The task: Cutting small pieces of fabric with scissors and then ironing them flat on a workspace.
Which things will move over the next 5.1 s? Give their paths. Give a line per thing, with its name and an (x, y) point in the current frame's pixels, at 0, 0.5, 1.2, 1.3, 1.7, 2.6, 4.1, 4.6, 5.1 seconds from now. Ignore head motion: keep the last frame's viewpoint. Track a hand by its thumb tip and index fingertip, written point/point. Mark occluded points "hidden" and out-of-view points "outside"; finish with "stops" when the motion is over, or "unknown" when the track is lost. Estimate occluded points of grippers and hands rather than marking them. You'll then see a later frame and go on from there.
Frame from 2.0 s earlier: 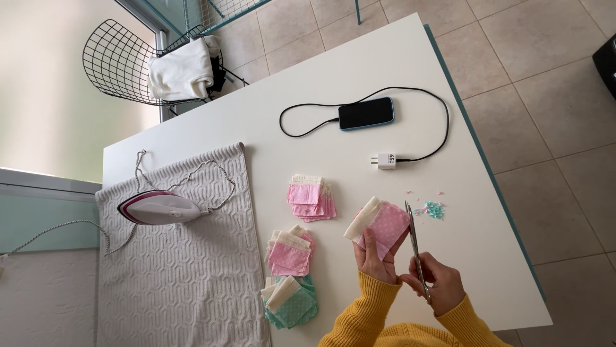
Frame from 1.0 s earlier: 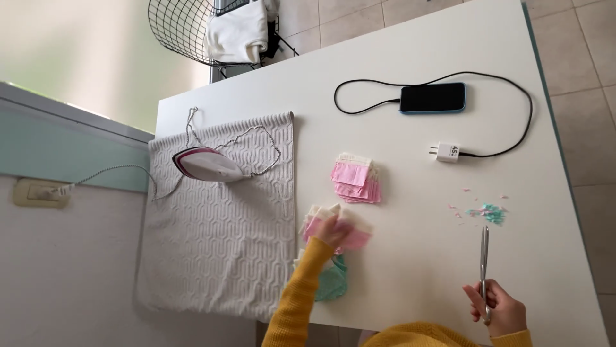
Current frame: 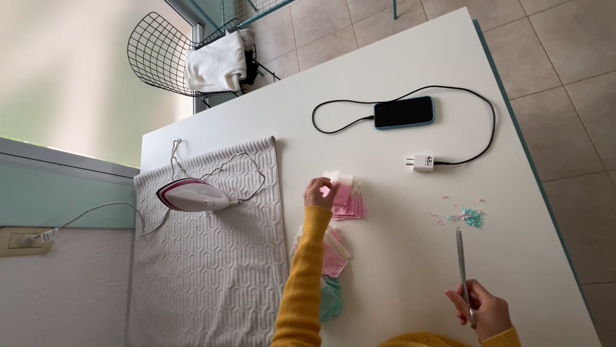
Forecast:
silver metal scissors: (463, 276) (472, 231) (455, 274) (455, 275) (455, 267) (485, 275) hidden (458, 276) (461, 272)
pink and cream fabric piece: (337, 190) (423, 225) (441, 229) (442, 229) (453, 236) (357, 242) (354, 261) stops
pink and cream fabric piece: hidden (342, 190) (342, 190) (342, 190) (342, 190) (342, 190) (342, 183) (448, 227) (468, 252)
left hand: (339, 187)/(332, 189) (375, 225)/(382, 217) (415, 238)/(420, 223) (415, 238)/(420, 224) (420, 243)/(413, 217) (358, 244)/(356, 228) (330, 177)/(331, 166) (390, 231)/(385, 202) (418, 254)/(400, 223)
right hand: (448, 291)/(459, 296) (441, 251)/(453, 243) (437, 298)/(448, 286) (437, 297)/(448, 285) (436, 288)/(449, 281) (466, 293)/(476, 295) unknown

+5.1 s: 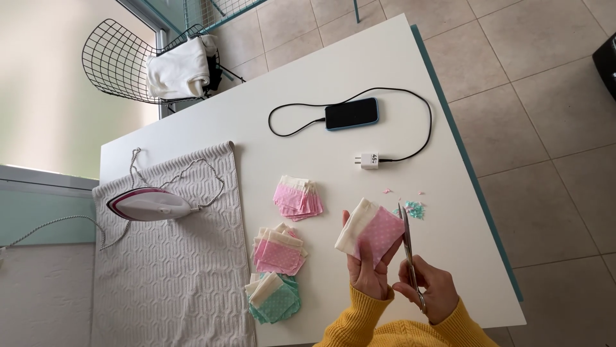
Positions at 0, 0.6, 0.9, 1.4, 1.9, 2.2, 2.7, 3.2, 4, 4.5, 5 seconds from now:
silver metal scissors: (410, 257) (414, 261) (429, 265) (422, 274) (411, 264) (383, 263) (402, 257) (412, 263) (444, 260) (437, 261) (405, 215)
pink and cream fabric piece: (372, 232) (367, 231) (306, 245) (276, 253) (276, 253) (276, 253) (276, 253) (276, 253) hidden hidden hidden
pink and cream fabric piece: (292, 195) (292, 195) (292, 195) (297, 188) (298, 186) (333, 214) (362, 232) (373, 233) (288, 255) stops
pink and cream fabric piece: hidden hidden hidden hidden hidden (291, 196) (291, 196) (291, 196) (291, 196) (298, 191) (333, 203)
left hand: (360, 242)/(347, 214) (360, 240)/(352, 213) (309, 244)/(308, 232) (295, 181)/(285, 174) (294, 181)/(299, 182) (329, 228)/(328, 210) (346, 245)/(341, 222) (354, 245)/(351, 220) (287, 204)/(277, 198) (294, 191)/(284, 192) (333, 218)/(327, 207)
right hand: (393, 284)/(405, 276) (397, 280)/(409, 280) (415, 279)/(422, 285) (404, 287)/(413, 291) (407, 273)/(403, 279) (370, 281)/(378, 279) (388, 283)/(394, 277) (394, 281)/(403, 279) (433, 273)/(434, 278) (423, 273)/(427, 278) (398, 225)/(394, 229)

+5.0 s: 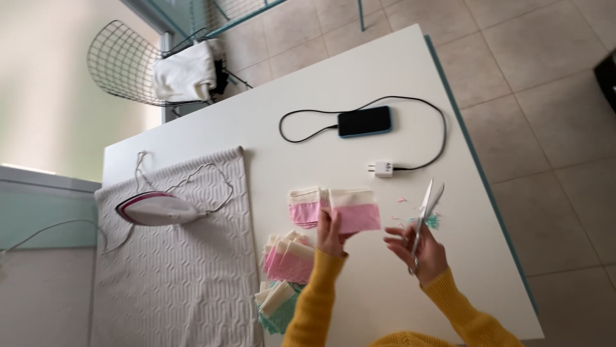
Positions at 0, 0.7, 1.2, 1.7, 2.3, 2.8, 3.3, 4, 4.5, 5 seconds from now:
silver metal scissors: (421, 224) (437, 270) (432, 270) (433, 270) (441, 271) (455, 278) (454, 270) (411, 253) (454, 237) (454, 242)
pink and cream fabric piece: (354, 210) (393, 229) (407, 239) (410, 241) (388, 236) (296, 255) (295, 247) stops
pink and cream fabric piece: (304, 205) (304, 205) (304, 205) (304, 205) (304, 205) (304, 205) (304, 205) (344, 224) (407, 254) (401, 241)
left hand: (348, 225)/(343, 214) (398, 239)/(399, 226) (411, 251)/(413, 245) (414, 251)/(416, 242) (391, 250)/(393, 241) (293, 261)/(293, 256) (301, 209)/(281, 199) (341, 212)/(339, 214) (378, 242)/(382, 220) (396, 247)/(401, 230)
right hand: (413, 234)/(410, 238) (422, 279)/(425, 270) (420, 288)/(425, 281) (423, 287)/(429, 283) (429, 287)/(429, 286) (443, 290)/(446, 293) (445, 287)/(447, 289) (389, 273)/(404, 259) (416, 250)/(431, 248) (420, 258)/(428, 253)

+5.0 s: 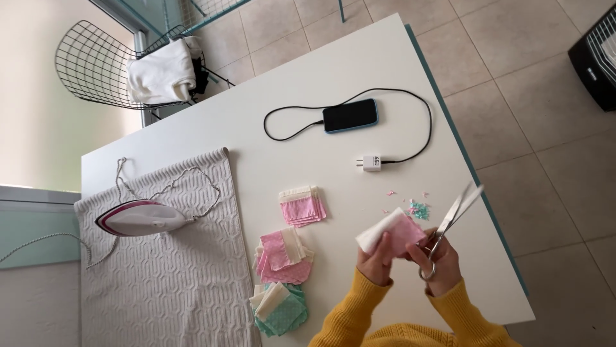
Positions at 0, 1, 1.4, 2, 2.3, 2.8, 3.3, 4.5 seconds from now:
silver metal scissors: (442, 230) (419, 258) (427, 260) (434, 261) (437, 260) (406, 232) (421, 222) (411, 268)
pink and cream fabric piece: (391, 234) (383, 235) (362, 237) (274, 257) stops
pink and cream fabric piece: (298, 205) (298, 205) (298, 205) (298, 205) (301, 204) (339, 223) (383, 244) (372, 251)
left hand: (386, 240)/(389, 222) (381, 244)/(381, 229) (354, 242)/(348, 219) (309, 201)/(300, 201) (311, 194)/(302, 198) (316, 227)/(318, 224) (349, 236)/(356, 230) (362, 255)/(362, 239)
right hand: (410, 249)/(418, 243) (402, 284)/(414, 276) (413, 281)/(420, 282) (421, 279)/(429, 277) (421, 275)/(430, 278) (402, 236)/(392, 241) (392, 247)/(405, 233) (395, 299)/(405, 286)

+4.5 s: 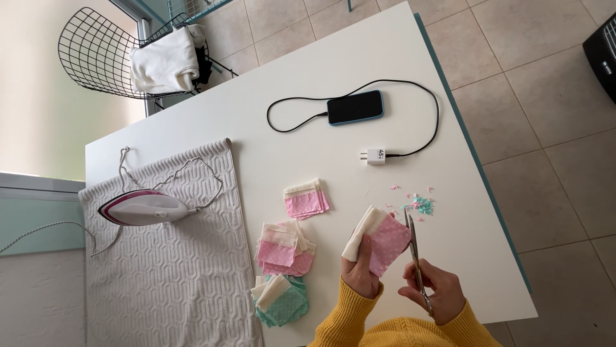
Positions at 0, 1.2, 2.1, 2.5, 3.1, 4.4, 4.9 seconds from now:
silver metal scissors: (416, 260) (444, 263) (446, 216) (456, 227) (418, 263) (441, 257) (445, 254)
pink and cream fabric piece: (377, 241) (292, 250) (292, 250) (292, 250) (292, 250) hidden hidden
pink and cream fabric piece: (304, 199) (311, 197) (382, 223) (386, 228) (386, 233) (281, 258) (281, 258)
left hand: (367, 245)/(367, 230) (325, 193)/(314, 194) (351, 231)/(368, 211) (385, 232)/(395, 225) (391, 240)/(391, 224) (334, 220)/(335, 217) (329, 193)/(321, 195)
right hand: (398, 290)/(409, 278) (427, 278)/(437, 278) (409, 240)/(424, 236) (420, 251)/(430, 243) (401, 292)/(410, 277) (425, 275)/(431, 274) (430, 272)/(433, 272)

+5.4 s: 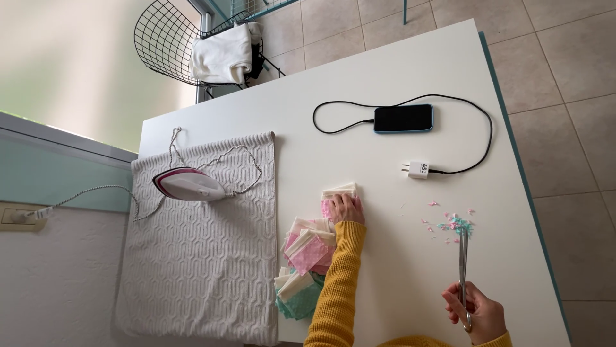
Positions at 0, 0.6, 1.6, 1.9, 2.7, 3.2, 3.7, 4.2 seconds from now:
silver metal scissors: (463, 280) (468, 259) (402, 262) (436, 254) (454, 236) (454, 228) (447, 279) (447, 270)
pink and cream fabric piece: (340, 200) (382, 215) (360, 245) (366, 246) (408, 232) (406, 258) (406, 235) (416, 242)
left hand: (358, 198)/(348, 200) (363, 212)/(365, 215) (346, 249)/(346, 243) (351, 229)/(363, 229) (383, 220)/(391, 222) (399, 259)/(410, 246) (400, 249)/(401, 236) (410, 257)/(412, 247)
right hand: (445, 293)/(450, 294) (444, 274)/(448, 267) (392, 279)/(399, 279) (425, 276)/(419, 264) (438, 253)/(433, 245) (432, 260)/(432, 245) (426, 303)/(433, 283) (424, 293)/(434, 282)

